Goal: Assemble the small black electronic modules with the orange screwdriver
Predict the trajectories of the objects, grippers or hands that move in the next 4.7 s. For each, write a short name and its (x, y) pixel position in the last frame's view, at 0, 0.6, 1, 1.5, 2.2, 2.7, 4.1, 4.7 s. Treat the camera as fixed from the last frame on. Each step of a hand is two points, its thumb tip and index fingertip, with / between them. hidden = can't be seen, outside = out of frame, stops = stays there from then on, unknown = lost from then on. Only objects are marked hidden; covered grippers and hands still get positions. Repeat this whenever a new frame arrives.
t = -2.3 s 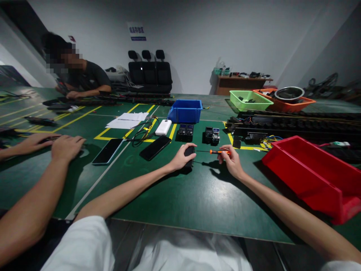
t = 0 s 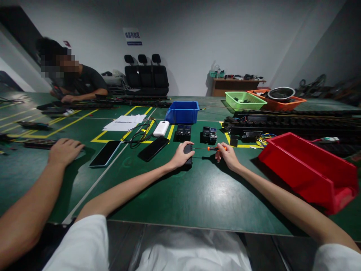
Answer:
right hand: (219, 145)/(218, 150) (219, 152)/(218, 153) stops

